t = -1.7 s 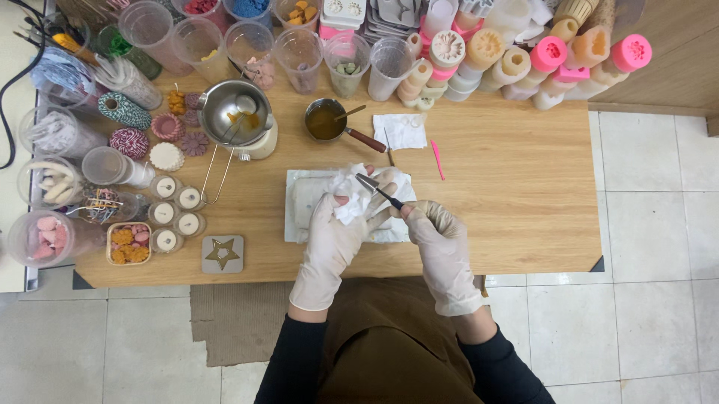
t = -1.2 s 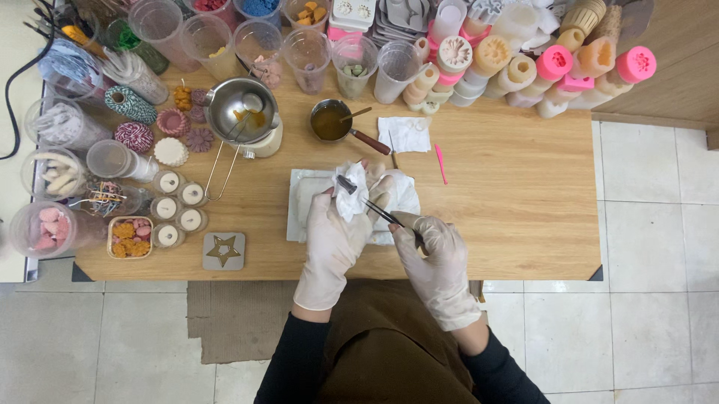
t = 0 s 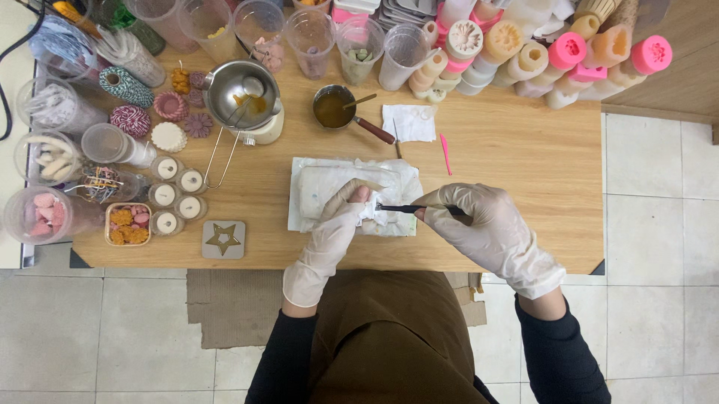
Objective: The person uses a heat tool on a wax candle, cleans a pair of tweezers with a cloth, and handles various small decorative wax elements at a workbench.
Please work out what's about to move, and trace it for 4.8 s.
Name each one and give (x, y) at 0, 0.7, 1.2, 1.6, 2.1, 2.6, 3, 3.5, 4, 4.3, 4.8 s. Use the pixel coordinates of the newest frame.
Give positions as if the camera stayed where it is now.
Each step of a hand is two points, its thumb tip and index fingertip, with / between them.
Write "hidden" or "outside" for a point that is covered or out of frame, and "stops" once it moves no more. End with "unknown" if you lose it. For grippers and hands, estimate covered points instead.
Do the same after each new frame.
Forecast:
black tweezers: (413, 209) (464, 123) (419, 109) (420, 110) (455, 106) (447, 104) (449, 105) (450, 150) (427, 225) (450, 229) (500, 207)
crumpled white wiping cloth: (368, 209) (345, 190) (349, 190) (348, 188) (347, 190) (346, 188) (345, 189) (357, 186) (400, 242) (401, 263) (358, 203)
small metal piping nozzle: hidden (436, 117) (406, 111) stops
clear plastic nozzle: (424, 113) (424, 113) (424, 113) (424, 113) (424, 113) (424, 113) (423, 109) (407, 154) hidden hidden hidden
left hand: (360, 194)/(372, 188) (335, 177)/(345, 179) (336, 181)/(345, 181) (337, 179)/(345, 179) (336, 180)/(345, 181) (334, 181)/(342, 181) (337, 177)/(348, 181) (338, 185)/(358, 177) (386, 244)/(400, 248) (390, 268)/(401, 275) (353, 211)/(366, 209)
right hand: (424, 216)/(419, 211) (465, 126)/(468, 127) (419, 107)/(423, 109) (422, 107)/(426, 110) (453, 105)/(460, 106) (447, 103)/(453, 104) (453, 100)/(457, 103) (461, 146)/(456, 149) (433, 222)/(430, 220) (461, 231)/(456, 227) (513, 209)/(506, 212)

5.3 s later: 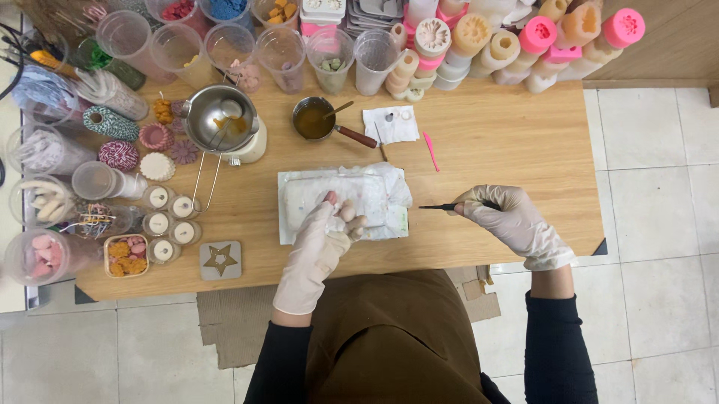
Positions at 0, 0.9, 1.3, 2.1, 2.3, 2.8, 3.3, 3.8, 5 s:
black tweezers: (452, 206) (419, 206) (413, 205) (356, 210) (372, 206) (368, 203) (358, 217) (390, 220) (411, 201)
crumpled white wiping cloth: (339, 221) (334, 190) (318, 192) (323, 189) (327, 192) (324, 192) (335, 186) (307, 200) (345, 222)
clear plastic nozzle: hidden (376, 203) (369, 200) hidden hidden hidden hidden (361, 199) (369, 190)
left hand: (327, 197)/(336, 199) (322, 194)/(340, 190) (300, 191)/(315, 180) (297, 195)/(333, 166) (300, 188)/(337, 165) (292, 186)/(327, 162) (328, 202)/(342, 177) (290, 192)/(296, 188) (324, 205)/(350, 234)
right hand: (462, 208)/(457, 212) (430, 208)/(424, 210) (423, 209)/(418, 210) (365, 218)/(370, 207) (374, 214)/(384, 217) (380, 208)/(368, 214) (369, 215)/(364, 229) (403, 224)/(390, 234) (422, 212)/(414, 211)

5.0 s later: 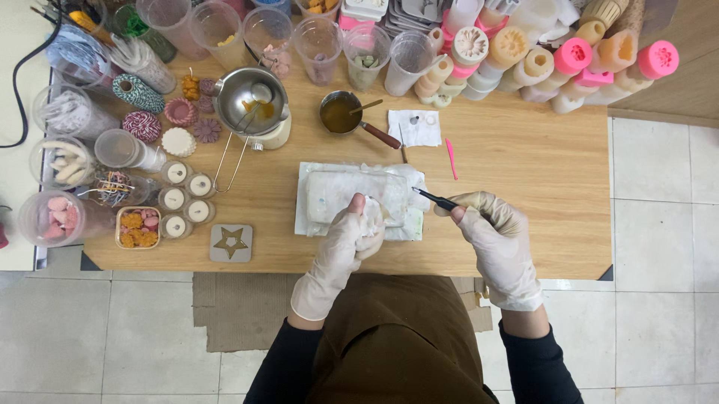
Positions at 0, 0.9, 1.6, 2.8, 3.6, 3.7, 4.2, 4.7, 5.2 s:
black tweezers: (443, 202) (434, 212) (427, 216) (432, 210) (423, 216) (418, 216) (398, 228) (424, 214) (420, 171)
crumpled white wiping cloth: (372, 215) (369, 204) (361, 203) (350, 213) (354, 216) (356, 218) (364, 223) (354, 211) (355, 224)
clear plastic nozzle: (402, 186) (393, 197) (386, 200) (393, 194) (382, 203) (375, 204) (377, 208) (378, 211) (374, 168)
left hand: (353, 196)/(375, 229) (356, 204)/(375, 184) (350, 189)/(366, 192) (337, 186)/(369, 209) (329, 186)/(360, 206) (330, 188)/(356, 205) (355, 191)/(366, 212) (337, 184)/(363, 203) (330, 198)/(363, 212)
right hand: (453, 213)/(445, 212) (444, 221)/(439, 221) (437, 222)/(431, 224) (441, 217)/(436, 219) (434, 224)/(430, 224) (430, 225)/(428, 224) (408, 235)/(411, 229) (436, 219)/(433, 220) (436, 173)/(429, 177)

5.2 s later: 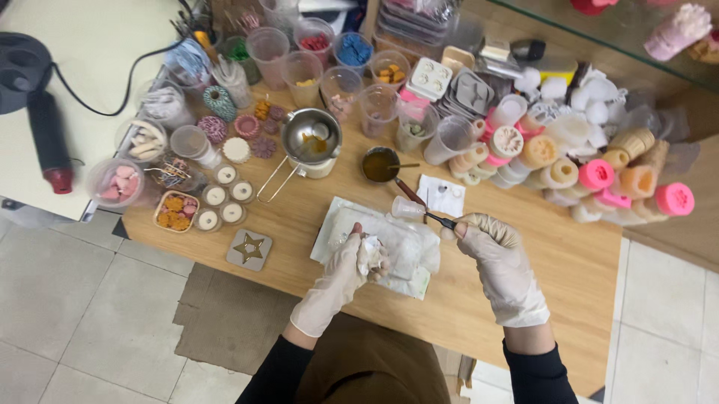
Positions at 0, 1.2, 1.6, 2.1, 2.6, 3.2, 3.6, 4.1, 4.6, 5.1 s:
black tweezers: (446, 223) (10, 70) (80, 82) (160, 96) (233, 109) (482, 184) (472, 182) (474, 184) (379, 89) outside
crumpled white wiping cloth: (371, 256) (194, 206) (126, 209) (106, 207) (172, 183) (268, 205) (282, 208) (279, 208) (245, 212) (176, 224)
small metal piping nozzle: (442, 189) (442, 189) (442, 189) (442, 189) (442, 189) (442, 189) (459, 177) (461, 177) (328, 74) outside
clear plastic nozzle: (407, 209) outside outside outside stops
left hand: (355, 226)/(381, 248) (172, 197)/(196, 193) (102, 209)/(125, 194) (85, 205)/(103, 192) (160, 163)/(185, 169) (256, 178)/(283, 200) (267, 186)/(296, 201) (264, 192)/(290, 201) (223, 200)/(250, 201) (168, 225)/(178, 227)
right hand: (460, 229)/(452, 230) (6, 65)/(30, 68) outside outside (238, 113)/(246, 114) (483, 183)/(489, 186) (473, 180)/(479, 184) (479, 181)/(482, 187) (381, 99)/(389, 95) outside

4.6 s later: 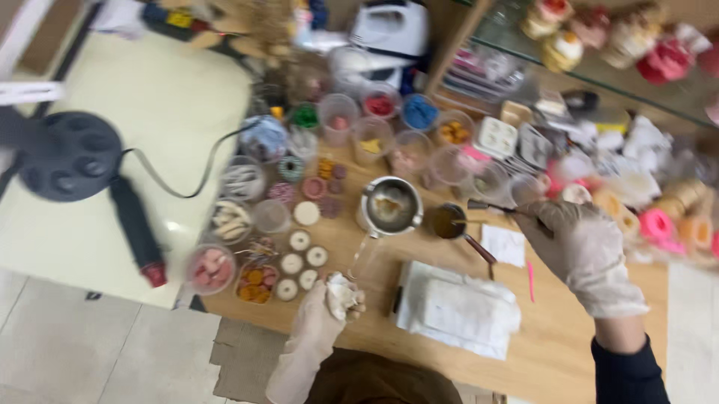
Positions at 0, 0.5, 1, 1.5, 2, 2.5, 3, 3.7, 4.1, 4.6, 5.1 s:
black tweezers: (512, 211) (63, 184) (112, 185) (176, 185) (266, 185) outside (602, 303) (567, 281) (622, 309) (556, 323) (597, 331)
crumpled white wiping cloth: (342, 295) (268, 297) (252, 306) (252, 298) (298, 261) (432, 277) (444, 302) (378, 364) (371, 373) (432, 378) (481, 385)
small metal piping nozzle: (476, 205) (86, 193) (57, 185) (17, 174) outside hidden hidden hidden hidden hidden hidden
pink plastic sculpting tool: (530, 281) (530, 281) (530, 281) (530, 281) (530, 281) (530, 281) (530, 281) (530, 281) (530, 281) (534, 319) (574, 315)
small flat white tissue: (502, 245) (502, 245) (502, 245) (502, 245) (502, 245) (502, 245) (502, 245) (502, 245) (560, 288) (566, 292) (566, 292)
left hand: (319, 279)/(347, 284) (262, 299)/(267, 298) (226, 303)/(248, 293) (228, 293)/(250, 285) (279, 243)/(311, 257) (421, 249)/(442, 270) (430, 278)/(451, 296) (361, 338)/(385, 342) (359, 339)/(385, 349) (415, 353)/(440, 360) (478, 377)/(488, 356)
right hand: (516, 224)/(522, 218) (120, 180)/(133, 173) (104, 137)/(107, 138) (85, 143)/(94, 141) (319, 211)/(314, 188) (636, 330)/(660, 326) (579, 302)/(574, 304) (542, 282)/(543, 287) (579, 303)/(586, 310) (536, 330)/(541, 332) (566, 331)/(570, 338)

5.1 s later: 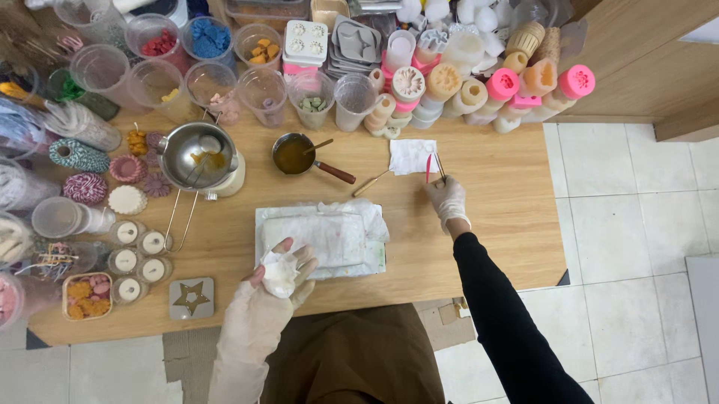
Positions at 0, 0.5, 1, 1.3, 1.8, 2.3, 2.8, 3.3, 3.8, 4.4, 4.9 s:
black tweezers: (442, 169) (429, 151) (425, 156) (424, 150) (423, 172) stops
crumpled white wiping cloth: (279, 274) (274, 268) (270, 266) (268, 268) (264, 271) (260, 275) (277, 261) (318, 272) (324, 274) (334, 277) (305, 284)
wooden-handled needle tool: (370, 183) (370, 183) (370, 183) (370, 183) (369, 183) (405, 167) (394, 178) stops
left hand: (259, 269)/(290, 244) (253, 259)/(284, 243) (249, 256)/(282, 240) (247, 258)/(279, 242) (241, 261)/(275, 245) (239, 269)/(271, 249) (257, 266)/(286, 236) (301, 273)/(313, 255) (318, 273)/(319, 260) (321, 280)/(322, 275) (265, 271)/(270, 267)
right hand: (430, 185)/(437, 190) (431, 164)/(438, 169) (426, 173)/(433, 174) (415, 164)/(426, 167) (374, 169)/(386, 175) (399, 162)/(414, 163) (326, 208)/(322, 196) (331, 260)/(324, 258) (341, 290)/(350, 277) (347, 293)/(356, 264) (342, 297)/(331, 258)

